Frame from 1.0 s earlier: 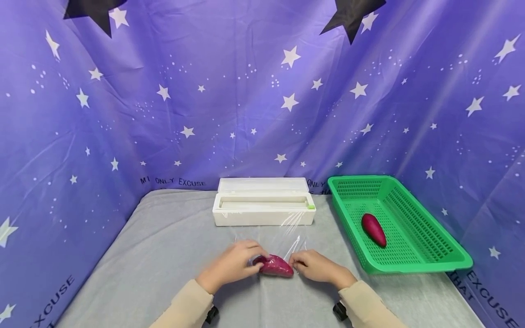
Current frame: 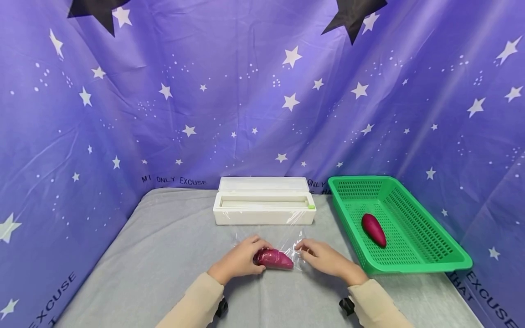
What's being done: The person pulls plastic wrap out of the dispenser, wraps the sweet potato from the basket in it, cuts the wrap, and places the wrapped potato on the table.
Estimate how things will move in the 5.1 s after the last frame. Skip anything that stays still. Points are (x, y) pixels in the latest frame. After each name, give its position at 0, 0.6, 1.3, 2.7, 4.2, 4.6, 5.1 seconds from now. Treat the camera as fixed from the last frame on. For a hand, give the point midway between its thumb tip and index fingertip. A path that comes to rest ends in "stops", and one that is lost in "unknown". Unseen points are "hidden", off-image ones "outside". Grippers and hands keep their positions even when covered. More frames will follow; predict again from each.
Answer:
purple sweet potato: (273, 259) (273, 257) (271, 251) (272, 240) (272, 231) stops
clear plastic wrap sheet: (272, 241) (272, 240) (270, 236) (269, 231) stops
left hand: (272, 261) (271, 259) (269, 253) (270, 242) (271, 230) (270, 228) (265, 223)
right hand: (302, 254) (282, 262) (281, 256) (282, 242) (282, 233) stops

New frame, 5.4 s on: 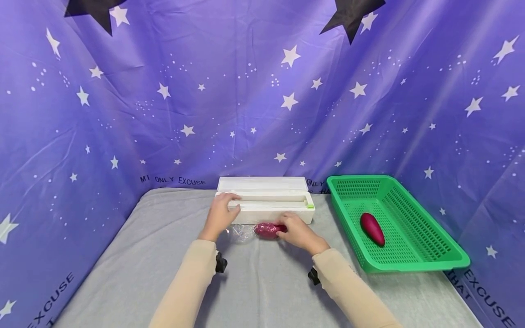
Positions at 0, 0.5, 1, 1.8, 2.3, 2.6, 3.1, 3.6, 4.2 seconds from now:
green slide cutter: (310, 206) (310, 206) (310, 206) (311, 206) (311, 206) (310, 206) (308, 207) (304, 206) (296, 206)
left hand: (243, 203) (220, 199) stops
right hand: (279, 230) (279, 230) (281, 228) (307, 203) (311, 206) (311, 207) (309, 208) (307, 208) (303, 209)

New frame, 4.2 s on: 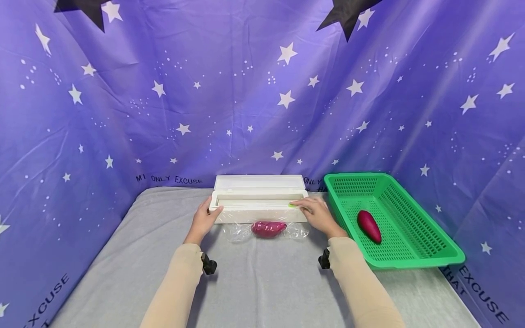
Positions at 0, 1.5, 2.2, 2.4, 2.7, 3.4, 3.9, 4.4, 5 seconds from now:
green slide cutter: (293, 204) (283, 204) (277, 204) (275, 204) (271, 205) (263, 204) (255, 204) (249, 205) (240, 205)
right hand: (300, 207) (287, 207) (281, 205) (279, 205) (276, 205) (266, 206) (259, 206) (252, 206) (243, 205)

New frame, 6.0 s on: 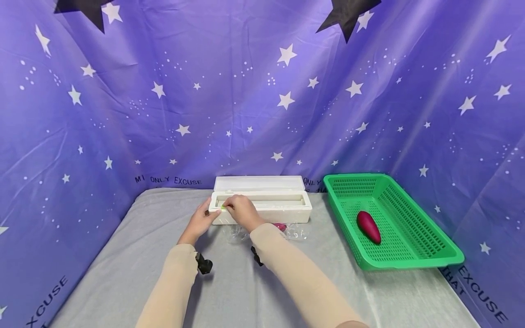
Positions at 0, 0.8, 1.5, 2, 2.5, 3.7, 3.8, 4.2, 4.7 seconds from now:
purple sweet potato: (279, 227) (279, 227) (279, 227) (279, 227) (279, 227) (270, 232) (269, 233) (269, 237) (268, 241)
clear plastic wrap sheet: (289, 231) (289, 231) (289, 231) (289, 231) (289, 231) (267, 228) (266, 228) (266, 231) (266, 235)
green slide cutter: (225, 206) (214, 206) stops
left hand: (217, 204) (217, 204) (217, 203) (219, 201) (245, 207) (263, 232) (263, 233) (262, 236) (261, 238)
right hand: (227, 207) (218, 207) (224, 201) (246, 204) (266, 214) (282, 231) (282, 232) (281, 235) (280, 240)

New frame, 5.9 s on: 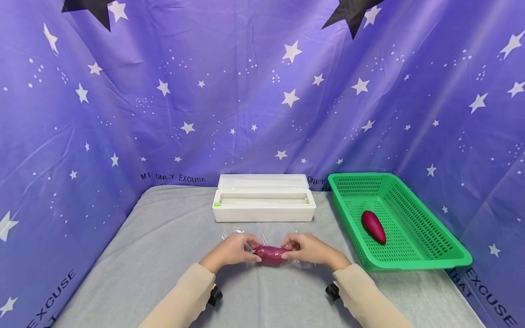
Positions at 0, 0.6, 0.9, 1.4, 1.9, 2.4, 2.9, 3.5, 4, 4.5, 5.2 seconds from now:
purple sweet potato: (272, 254) (271, 254) (272, 252) (273, 250) (273, 253) (273, 249) (272, 245) (272, 241) (274, 239) (274, 238) (276, 246)
clear plastic wrap sheet: (269, 250) (270, 250) (271, 251) (272, 250) (274, 253) (274, 249) (272, 245) (272, 241) (274, 239) (274, 238) (277, 246)
left hand: (264, 256) (264, 251) (266, 244) (269, 252) (269, 256) (269, 251) (270, 247) (269, 239) (269, 233) (269, 230) (269, 243)
right hand: (286, 255) (286, 250) (287, 248) (286, 247) (289, 250) (289, 244) (280, 247) (280, 241) (281, 234) (280, 234) (280, 242)

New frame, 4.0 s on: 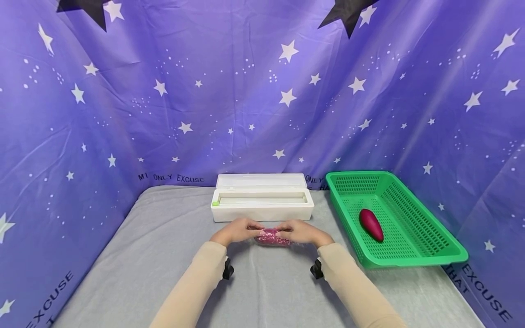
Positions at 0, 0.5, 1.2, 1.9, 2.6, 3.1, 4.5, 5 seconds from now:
purple sweet potato: (272, 238) (273, 237) (275, 245) (273, 249) (274, 248) stops
clear plastic wrap sheet: (272, 238) (273, 237) (275, 245) (273, 252) (274, 251) (274, 247) (271, 243) (272, 243)
left hand: (267, 232) (267, 230) (268, 243) (269, 247) (274, 269) (275, 262) (275, 265) (276, 256)
right hand: (279, 233) (278, 233) (278, 241) (280, 249) (282, 249) (282, 257) (277, 250) (277, 249)

